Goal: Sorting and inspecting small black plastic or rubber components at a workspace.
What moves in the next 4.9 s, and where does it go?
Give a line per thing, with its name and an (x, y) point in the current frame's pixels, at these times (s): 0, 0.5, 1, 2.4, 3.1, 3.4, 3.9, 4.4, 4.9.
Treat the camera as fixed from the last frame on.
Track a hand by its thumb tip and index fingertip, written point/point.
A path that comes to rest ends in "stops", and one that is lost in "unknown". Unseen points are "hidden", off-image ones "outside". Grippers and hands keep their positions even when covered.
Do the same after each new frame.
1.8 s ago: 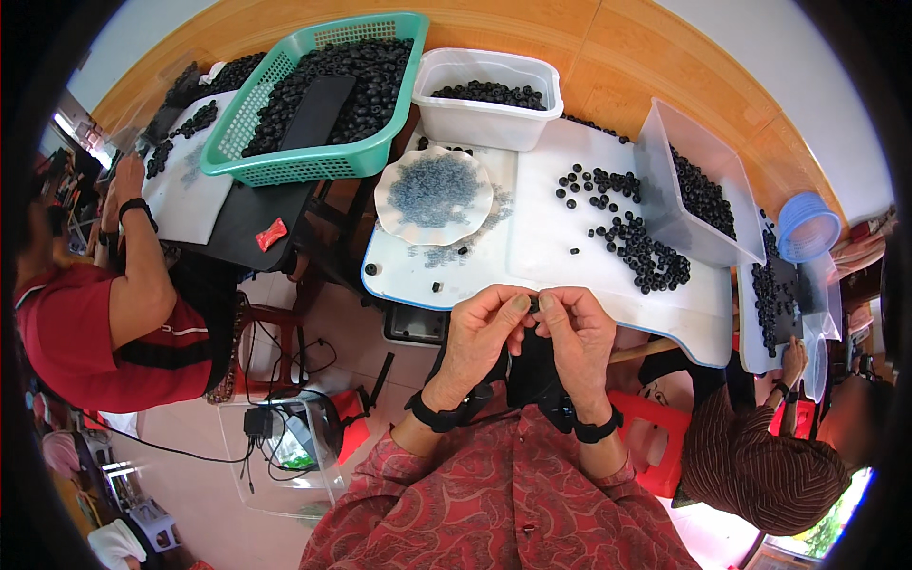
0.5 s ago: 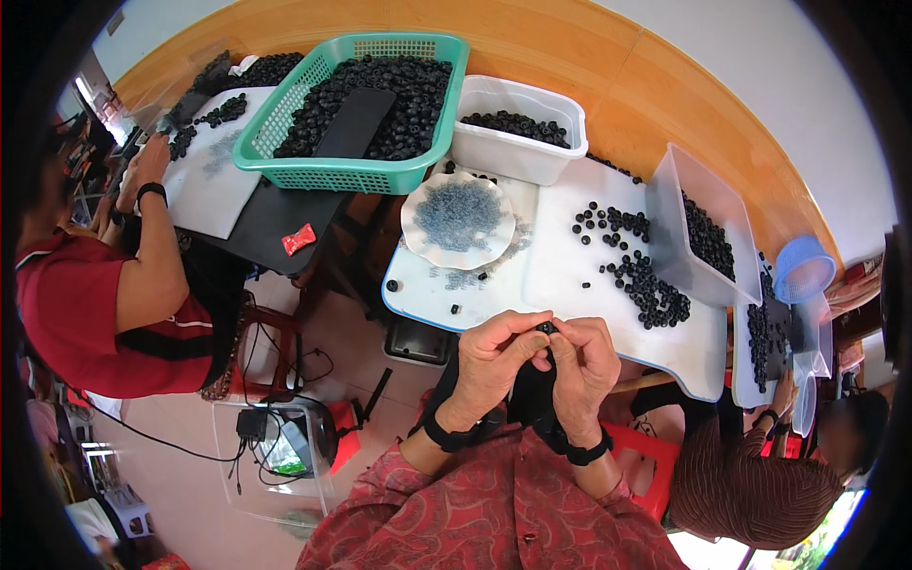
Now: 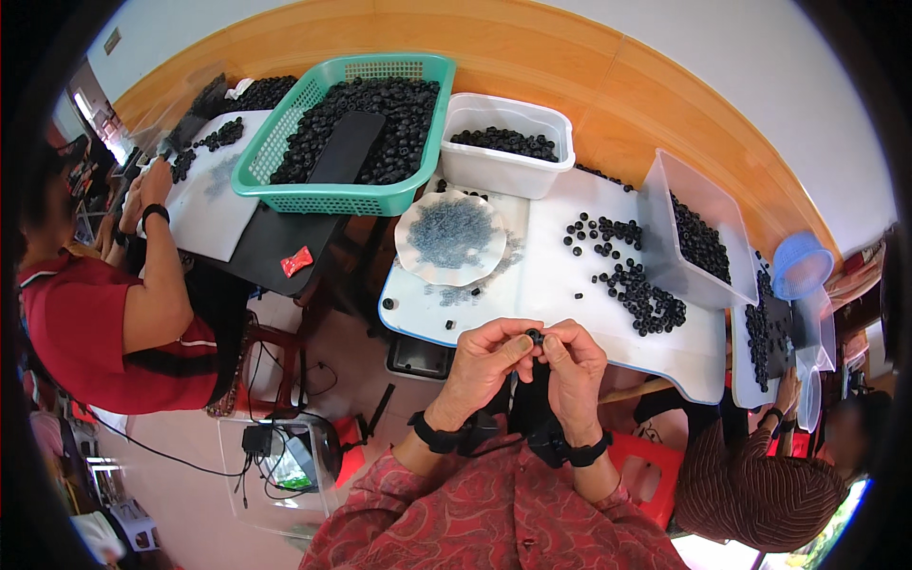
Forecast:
left hand: (526, 339)/(538, 324) (537, 182)/(536, 180) (523, 292)/(523, 283) (490, 313)/(489, 300) (489, 316)/(489, 306) (495, 315)/(495, 304) (497, 315)/(498, 303) (495, 321)/(494, 309) (527, 318)/(529, 305)
right hand: (550, 337)/(544, 336) (554, 335)/(555, 337) (569, 325)/(575, 325) (579, 310)/(579, 316) (576, 314)/(578, 318) (578, 310)/(580, 314) (583, 311)/(584, 311) (583, 312)/(587, 300) (579, 307)/(582, 300)

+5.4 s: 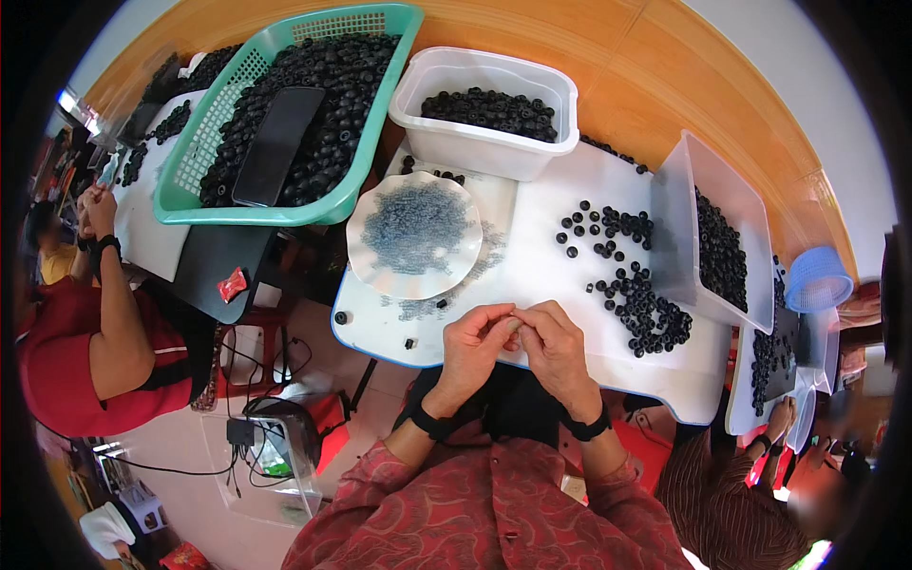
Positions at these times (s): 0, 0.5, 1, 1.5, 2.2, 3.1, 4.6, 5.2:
small black cylindrical insert: (549, 312) (530, 316) (511, 320) (499, 313) hidden (549, 237) stops
round black plastic shell: (571, 252) (569, 253) (563, 275) (526, 314) (548, 311) (546, 326) hidden hidden
left hand: (511, 320)/(514, 308) (509, 318)/(511, 313) (503, 315)/(510, 307) (488, 307)/(502, 306) (518, 317)/(518, 309) (532, 338)/(543, 322) (487, 323)/(496, 311) (495, 333)/(503, 320)
right hand: (526, 325)/(522, 313) (577, 267)/(574, 245) (565, 280)/(564, 267) (531, 317)/(527, 306) (549, 318)/(551, 302) (546, 332)/(544, 315) (490, 275)/(494, 226) (505, 296)/(494, 279)

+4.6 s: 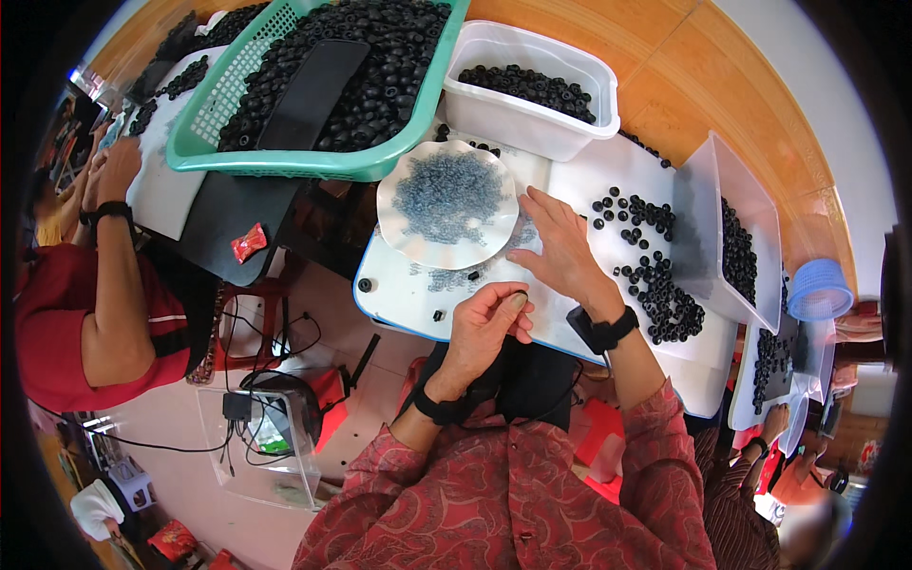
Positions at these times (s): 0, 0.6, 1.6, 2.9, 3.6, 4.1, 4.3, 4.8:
tiny metal spring: hidden hidden hidden (555, 271) (553, 317) (555, 317) hidden hidden
left hand: (517, 299)/(525, 288) (524, 309)/(531, 298) (540, 335)/(545, 327) (525, 317)/(538, 306) (526, 305)/(541, 300) (538, 310)/(550, 301) (539, 315)/(551, 306) (539, 313)/(552, 310)
right hand: (519, 251)/(527, 202) (535, 273)/(526, 256) (540, 268)/(539, 263) (559, 277)/(556, 268) (561, 325)/(565, 316) (557, 328)/(561, 318) (557, 329)/(561, 321) (561, 321)/(560, 317)

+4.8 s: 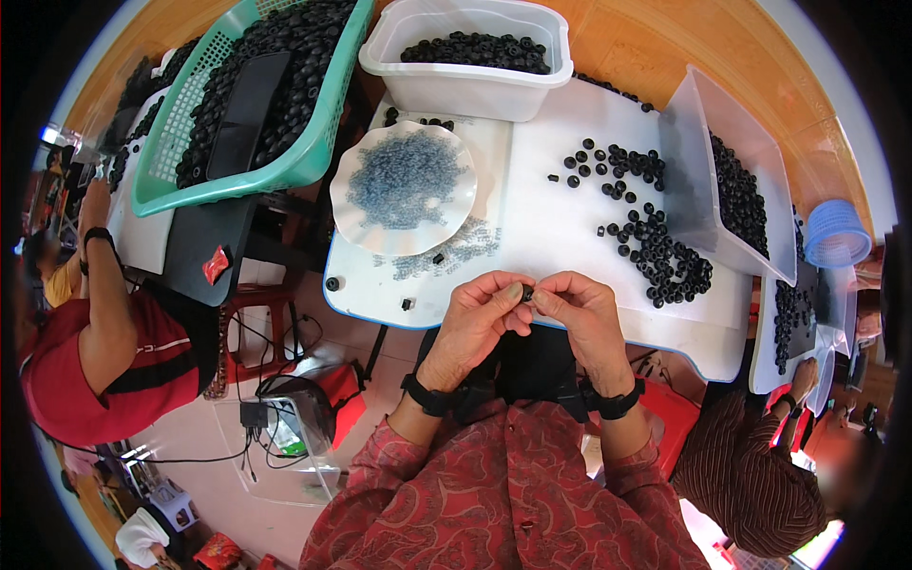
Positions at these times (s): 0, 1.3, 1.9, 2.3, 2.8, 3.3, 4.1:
small black cylindrical insert: (601, 231) (591, 253) (566, 276) (563, 291) (562, 302) (554, 311) (546, 307)
right hand: (539, 295)/(539, 290) (598, 257)/(599, 250) (573, 279)/(566, 263) (569, 296)/(562, 281) (564, 307)/(564, 295) (554, 317)/(559, 307) (546, 314)/(553, 303)

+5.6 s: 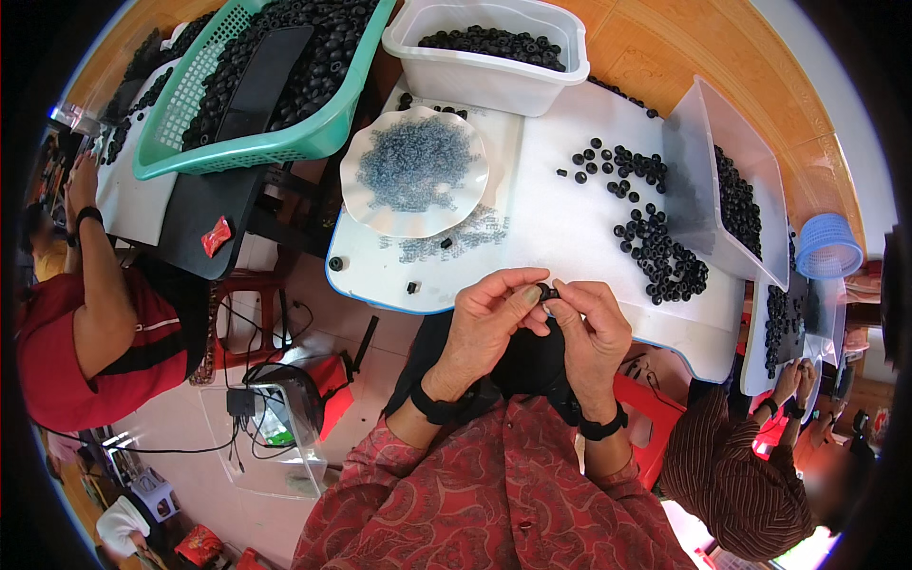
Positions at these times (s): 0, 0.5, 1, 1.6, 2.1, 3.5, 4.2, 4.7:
round black plastic shell: (543, 291) (542, 290) (541, 290) (536, 290) (533, 291) hidden hidden (524, 296)
right hand: (552, 304)/(560, 285) (557, 299)/(559, 286) (552, 298)/(557, 286) (548, 297)/(555, 289) (545, 297)/(549, 288) (535, 306)/(536, 296) (549, 295)/(548, 272) (516, 301)/(533, 266)

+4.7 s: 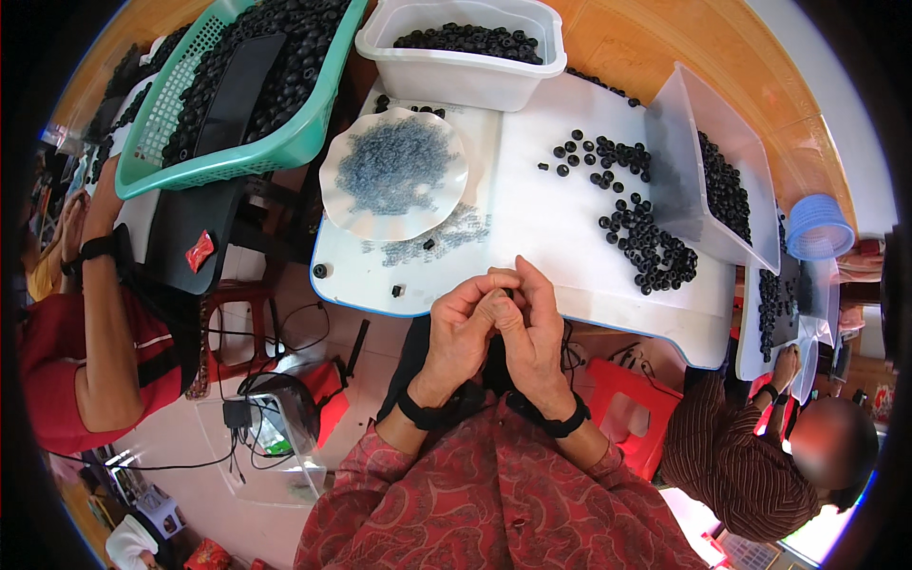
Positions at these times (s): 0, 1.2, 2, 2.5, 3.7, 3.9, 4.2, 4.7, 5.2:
small black cylindrical insert: hidden hidden hidden (529, 305) (517, 299) (510, 297) (508, 293) (508, 292) (512, 299)
right hand: (501, 299)/(517, 262) (520, 300)/(519, 280) (529, 309)/(531, 296) (535, 311)/(534, 295) (525, 305)/(523, 294) (521, 303)/(519, 292) (516, 301)/(514, 288) (517, 298)/(515, 287) (521, 304)/(521, 294)

